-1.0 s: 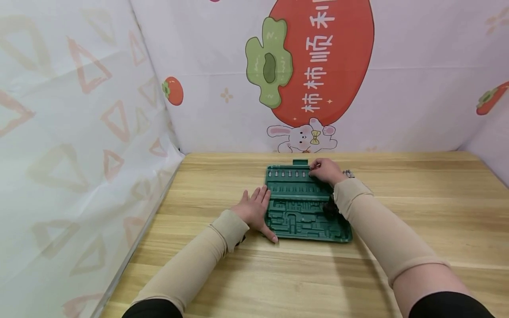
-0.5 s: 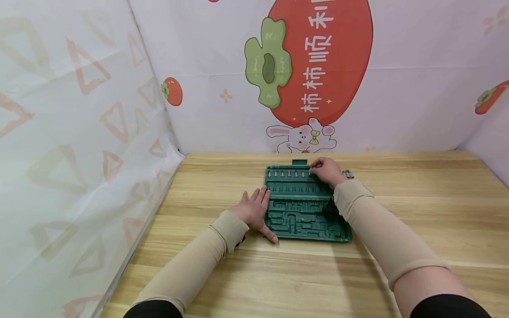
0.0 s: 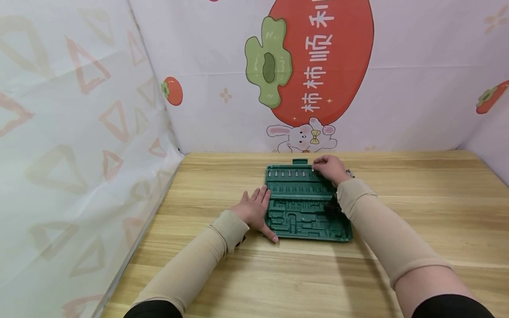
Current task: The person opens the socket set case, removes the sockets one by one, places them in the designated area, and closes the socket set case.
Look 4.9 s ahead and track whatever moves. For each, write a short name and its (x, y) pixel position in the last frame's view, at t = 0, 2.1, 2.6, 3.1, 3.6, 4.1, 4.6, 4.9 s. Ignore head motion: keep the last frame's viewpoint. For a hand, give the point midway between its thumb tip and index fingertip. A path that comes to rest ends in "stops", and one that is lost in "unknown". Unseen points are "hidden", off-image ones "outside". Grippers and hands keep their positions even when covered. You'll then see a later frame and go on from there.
small silver socket: (313, 167) (355, 173) stops
right hand: (315, 165) (357, 170) (344, 162) (304, 167) (304, 167) (303, 171) (308, 166) (313, 163)

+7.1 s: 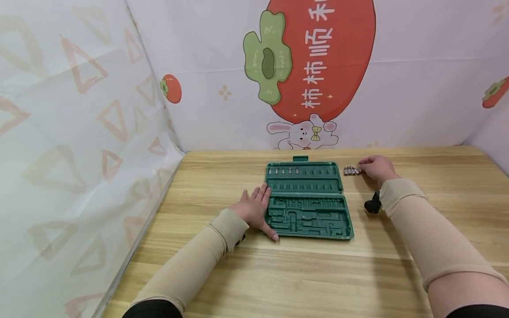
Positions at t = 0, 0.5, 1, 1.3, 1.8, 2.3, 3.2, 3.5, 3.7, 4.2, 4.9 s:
small silver socket: (297, 170) (297, 170) (297, 170) (297, 170) (297, 170) (298, 170) (308, 164) (316, 163) (321, 163) (331, 163) (352, 162)
right hand: (362, 164) (361, 167) (354, 160) (322, 158) (298, 165) (297, 165) (310, 157) (317, 157) (322, 157) (332, 156) (354, 156)

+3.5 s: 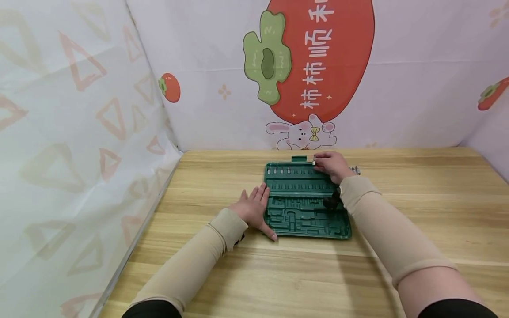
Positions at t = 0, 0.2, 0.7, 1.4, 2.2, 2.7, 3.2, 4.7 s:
small silver socket: (314, 163) (320, 163) (329, 163) (350, 162) (363, 170) (361, 169) hidden (362, 171)
small silver socket: (289, 171) (289, 171) (289, 171) (289, 171) (289, 171) (289, 171) (289, 171) (301, 161)
right hand: (316, 157) (320, 157) (331, 156) (352, 156) (366, 166) (364, 167) (340, 152) (302, 157)

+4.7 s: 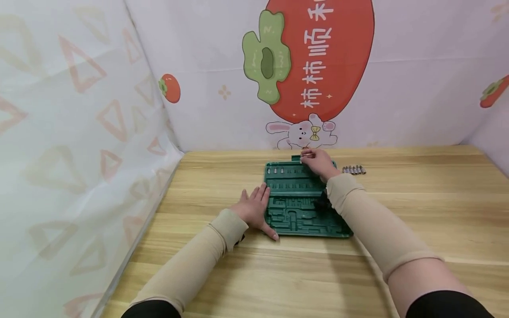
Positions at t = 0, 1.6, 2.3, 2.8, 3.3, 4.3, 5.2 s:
small silver socket: (301, 161) (367, 168) stops
small silver socket: (282, 171) (282, 171) (282, 171) (282, 171) (281, 170) (282, 168) (296, 163)
right hand: (302, 156) (369, 164) unknown

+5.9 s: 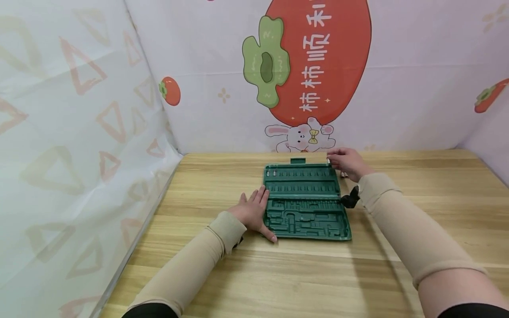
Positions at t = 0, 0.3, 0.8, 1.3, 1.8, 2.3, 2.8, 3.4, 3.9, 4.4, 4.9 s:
small silver socket: (328, 161) (343, 161) (365, 164) (372, 171) (369, 172) stops
right hand: (329, 154) (344, 154) (365, 159) (374, 167) stops

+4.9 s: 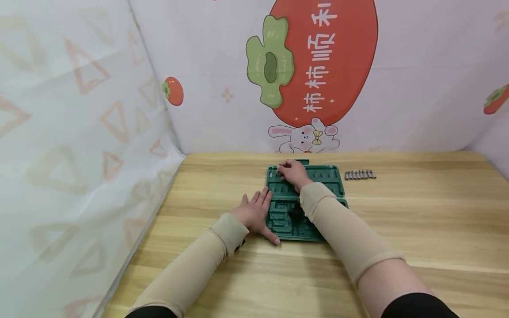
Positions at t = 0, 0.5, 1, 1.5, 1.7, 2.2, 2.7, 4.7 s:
small silver socket: (278, 170) (296, 165) (328, 160) (341, 162) (346, 163) (364, 163) (378, 166) hidden
right hand: (278, 167) (298, 160) (328, 155) (343, 155) (348, 156) (365, 157) (378, 160) unknown

